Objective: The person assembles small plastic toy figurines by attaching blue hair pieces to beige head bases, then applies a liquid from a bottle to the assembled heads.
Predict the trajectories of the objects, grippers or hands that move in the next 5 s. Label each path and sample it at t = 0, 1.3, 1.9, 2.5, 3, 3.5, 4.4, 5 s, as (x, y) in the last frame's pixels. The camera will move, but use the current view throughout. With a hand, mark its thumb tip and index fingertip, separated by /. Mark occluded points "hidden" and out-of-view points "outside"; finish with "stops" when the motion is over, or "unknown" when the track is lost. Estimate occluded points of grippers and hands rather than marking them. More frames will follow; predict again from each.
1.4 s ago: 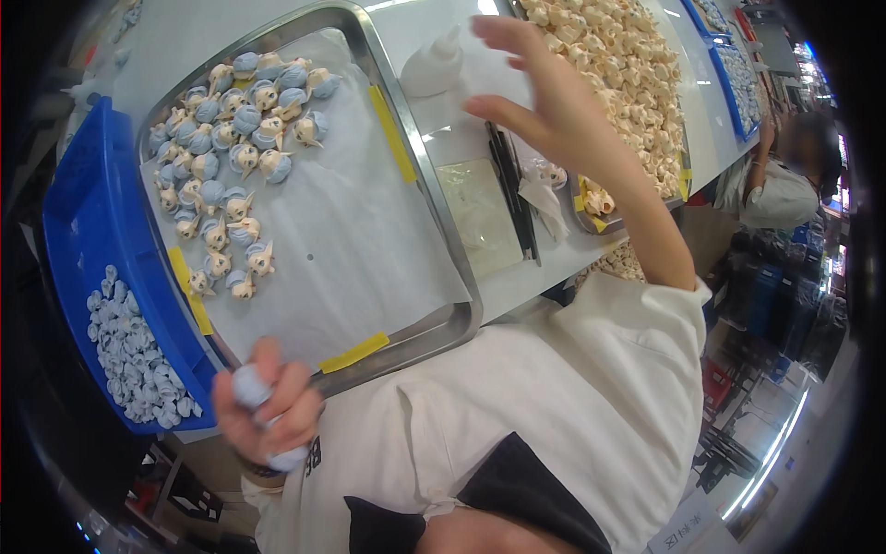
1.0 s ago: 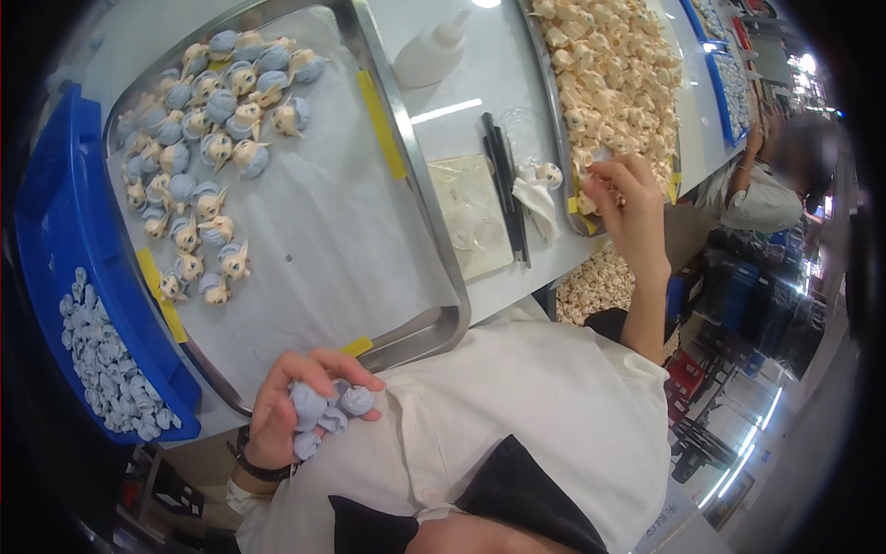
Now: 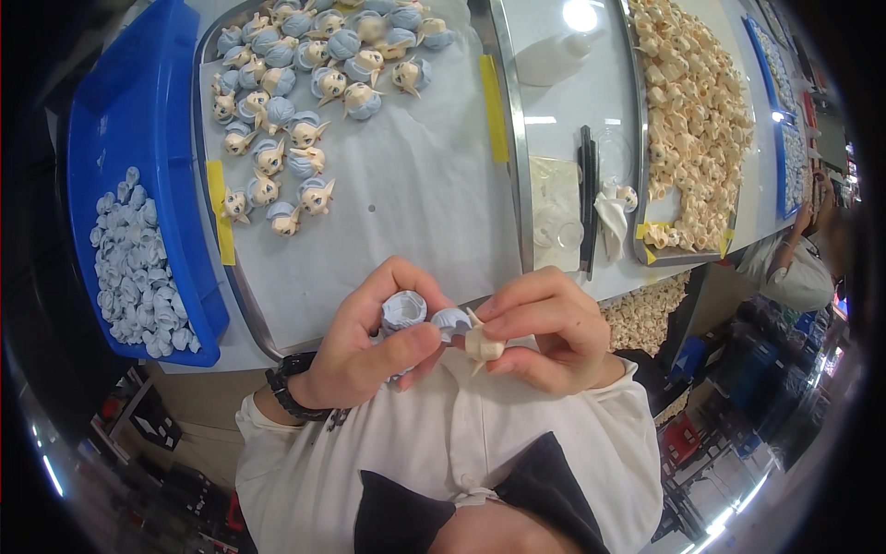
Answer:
bunch of blue hair pieces: (404, 319) (382, 324) (377, 321) (377, 321) (381, 322) (388, 330) (390, 328) (407, 324)
beige toy head: (482, 343) (579, 245) (577, 242) (576, 242) (580, 243) (587, 248) (584, 244) (513, 345)
blue hair piece: (450, 324) (434, 327) (428, 326) (426, 328) (433, 339) (444, 346) (446, 342) (472, 333)
left hand: (432, 333)/(437, 304) (403, 333)/(435, 301) (395, 330)/(430, 300) (392, 328)/(430, 303) (404, 344)/(436, 311) (419, 354)/(447, 319) (419, 349)/(450, 316) (446, 343)/(470, 305)
right hand: (491, 359)/(489, 321) (579, 260)/(594, 231) (579, 259)/(592, 232) (581, 258)/(585, 225) (584, 262)/(589, 230) (581, 262)/(602, 241) (583, 257)/(599, 242) (500, 355)/(534, 341)

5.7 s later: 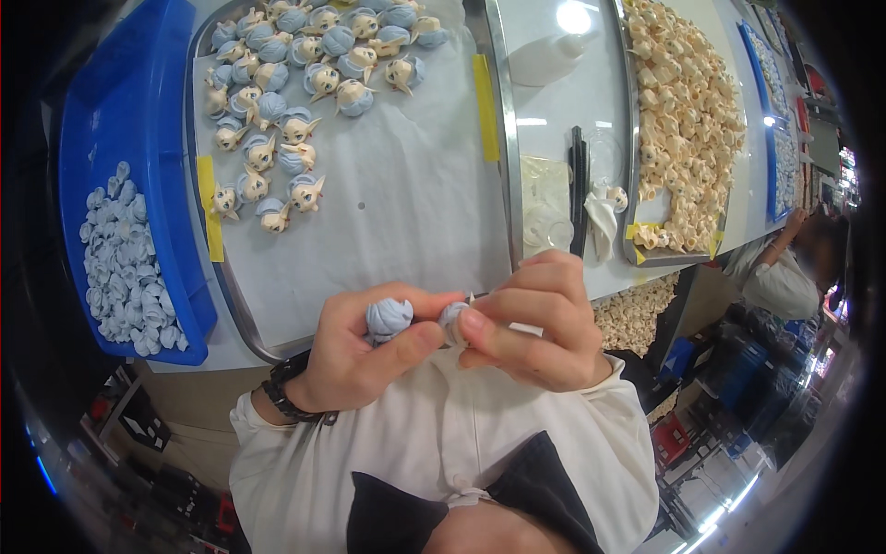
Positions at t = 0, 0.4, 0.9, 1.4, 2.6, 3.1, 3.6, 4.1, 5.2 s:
bunch of blue hair pieces: (388, 320) (389, 328) hidden hidden (392, 340) (411, 345) (406, 384) (404, 376) (381, 325)
beige toy head: (468, 323) (460, 331) (358, 153) (342, 157) stops
blue hair piece: (453, 321) (447, 323) (344, 150) (334, 149) stops
beige toy head: hidden hidden hidden (648, 238) (515, 325) (482, 338) (496, 377) (494, 365) (571, 246)
blue hair piece: hidden hidden hidden hidden (449, 334) (464, 357) (447, 386) (450, 391) (434, 313)
left hand: (433, 330)/(453, 305) (434, 335)/(437, 330) (347, 192)/(340, 157) (455, 163)/(492, 104) (417, 337)/(459, 305) (443, 357)/(488, 321) (432, 385)/(483, 345) (434, 395)/(485, 353) (421, 340)/(440, 278)
right hand: (457, 345)/(470, 319) (452, 345)/(461, 294) (677, 233)/(706, 208) (661, 235)/(668, 219) (533, 338)/(504, 295) (493, 359)/(486, 348) (475, 388)/(501, 373) (478, 395)/(500, 366) (569, 256)/(589, 234)

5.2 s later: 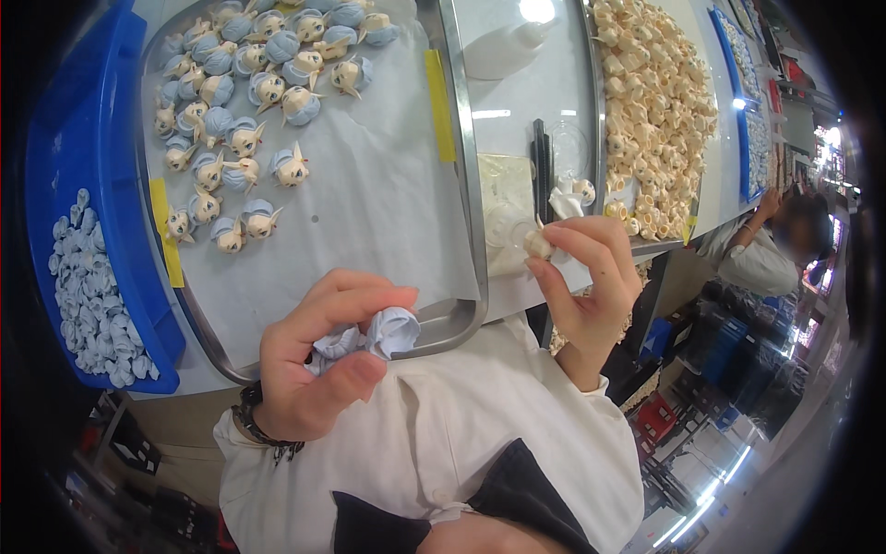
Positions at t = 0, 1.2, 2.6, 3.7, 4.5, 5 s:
bunch of blue hair pieces: (339, 348) (332, 356) (375, 358) (347, 338) (380, 358) (382, 347)
beige toy head: (537, 245) (535, 240) (469, 341) (422, 333) (474, 350) (465, 345)
blue hair piece: (393, 331) (396, 357) (447, 340) (407, 331) (448, 359) (442, 350)
left hand: (381, 361)/(398, 292) (387, 395)/(385, 323) (432, 366)/(432, 321) (400, 339)/(397, 328) (434, 384)/(442, 346) (432, 367)/(457, 332)
right hand: (535, 255)/(555, 232) (529, 255)/(548, 232) (462, 370)/(485, 329) (412, 354)/(431, 298) (434, 420)/(429, 319) (429, 409)/(462, 310)

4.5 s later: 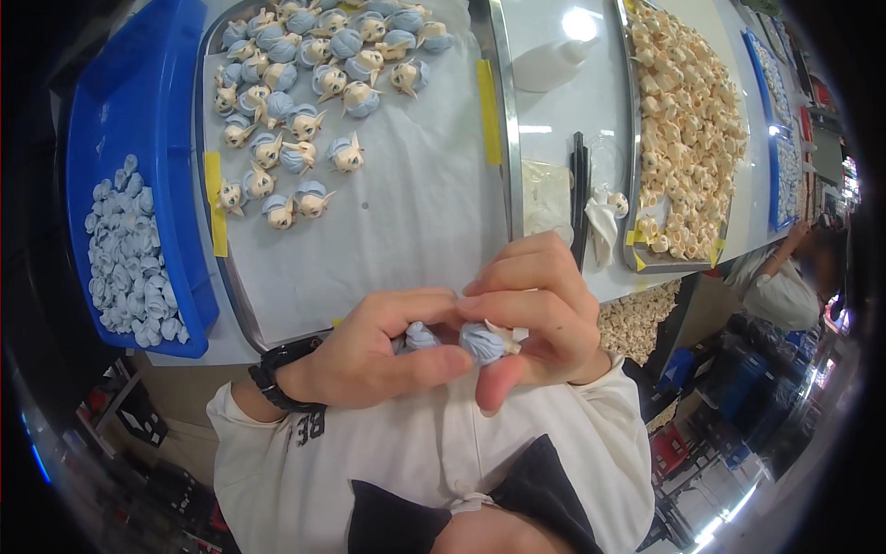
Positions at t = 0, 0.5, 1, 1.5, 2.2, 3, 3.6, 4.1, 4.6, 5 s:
bunch of blue hair pieces: (417, 338) (420, 328) (423, 343) (399, 337) (397, 317) (337, 348) (226, 319) outside (152, 6) (119, 80)
beige toy head: (507, 337) (500, 330) (497, 323) (472, 303) (462, 311) (406, 321) (277, 281) hidden hidden hidden
blue hair piece: (482, 343) (478, 333) (480, 333) (460, 324) (458, 336) (418, 346) (286, 308) hidden hidden hidden
left hand: (466, 366)/(476, 334) (466, 349)/(491, 322) (464, 324)/(497, 325) (438, 327)/(485, 296) (435, 362)/(466, 293) (408, 358)/(406, 293) (285, 333)/(269, 249) outside outside outside
right hand: (462, 401)/(469, 301) (459, 390)/(502, 291) (458, 392)/(506, 312) (550, 455)/(578, 332) (559, 453)/(571, 339) (556, 453)/(572, 343) (555, 449)/(567, 349) (603, 429)/(622, 324) (627, 261)/(659, 237) (600, 248)/(629, 231)

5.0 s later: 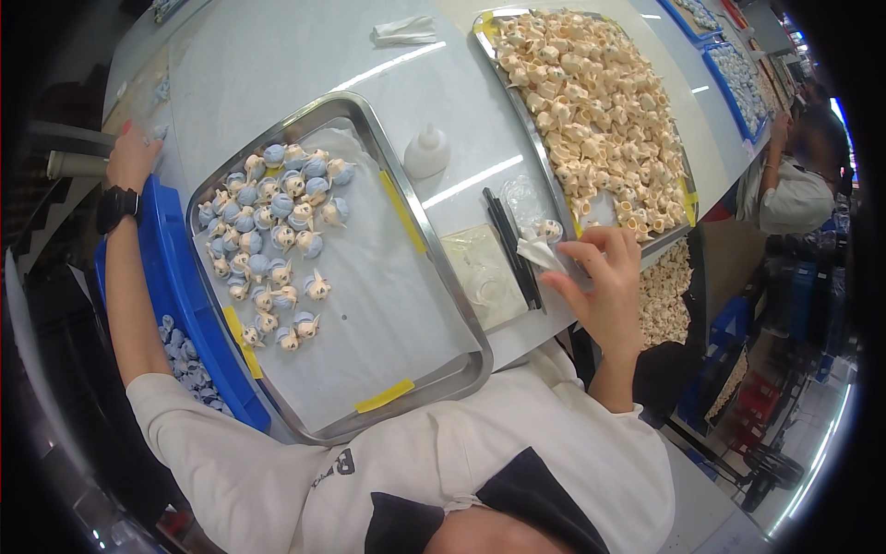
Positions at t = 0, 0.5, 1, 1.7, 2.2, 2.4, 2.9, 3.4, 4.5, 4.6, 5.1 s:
bunch of blue hair pieces: (144, 285) (202, 441) (407, 436) (394, 436) (399, 447) (398, 439) (401, 442) (388, 441) (401, 396) (393, 397) (391, 406)
white tissue: (543, 256) (619, 305) (450, 424) (439, 430) (449, 436) (452, 423) (458, 424) (504, 423) (524, 294) stops
left hand: (156, 141)/(142, 139) (231, 416)/(232, 395) (459, 452)/(445, 418) (445, 444)/(442, 422) (442, 448)/(447, 427) (442, 439)/(440, 413) (449, 446)/(433, 434) (414, 478)/(417, 444) (420, 411)/(438, 361) (408, 408)/(427, 357) (383, 405)/(415, 371)
right hand: (550, 276)/(570, 249) (622, 321)/(609, 301) (462, 439)/(473, 415) (473, 474)/(483, 421) (459, 460)/(474, 419) (466, 465)/(483, 418) (471, 460)/(493, 414) (528, 454)/(517, 413) (566, 287)/(577, 280) (585, 275)/(597, 262) (450, 199)/(428, 178)

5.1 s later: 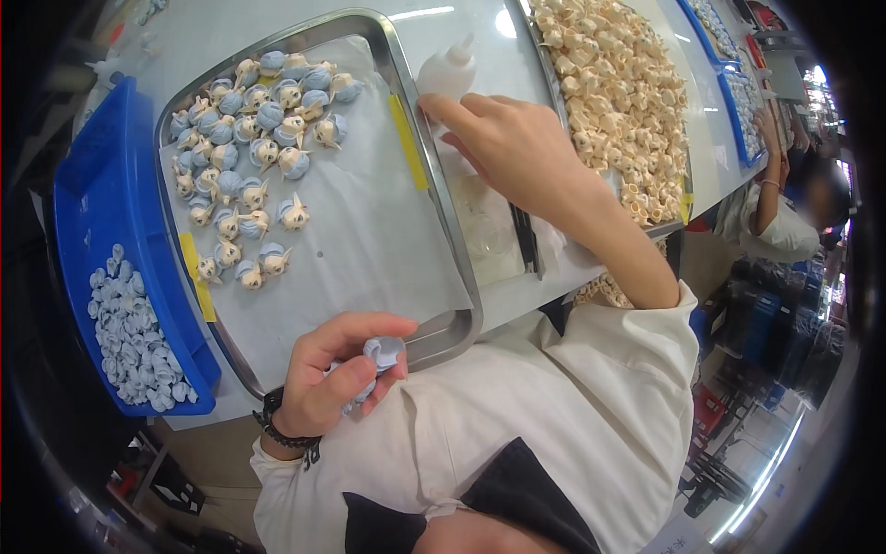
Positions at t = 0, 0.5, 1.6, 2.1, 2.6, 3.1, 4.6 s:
bunch of blue hair pieces: (371, 363) (376, 370) (392, 372) (393, 352) (385, 355) (383, 357) (378, 354)
beige toy head: (435, 116) (490, 135) (440, 354) (529, 253) (502, 245) stops
left hand: (362, 361)/(402, 323) (369, 365)/(414, 332) (391, 352)/(435, 326) (384, 361)/(428, 321) (400, 369)/(427, 314) (397, 376)/(405, 325) (392, 368)/(402, 319)
right hand: (460, 137)/(441, 109) (499, 155)/(500, 130) (429, 377)/(445, 331) (526, 276)/(547, 233) (504, 265)/(519, 231) stops

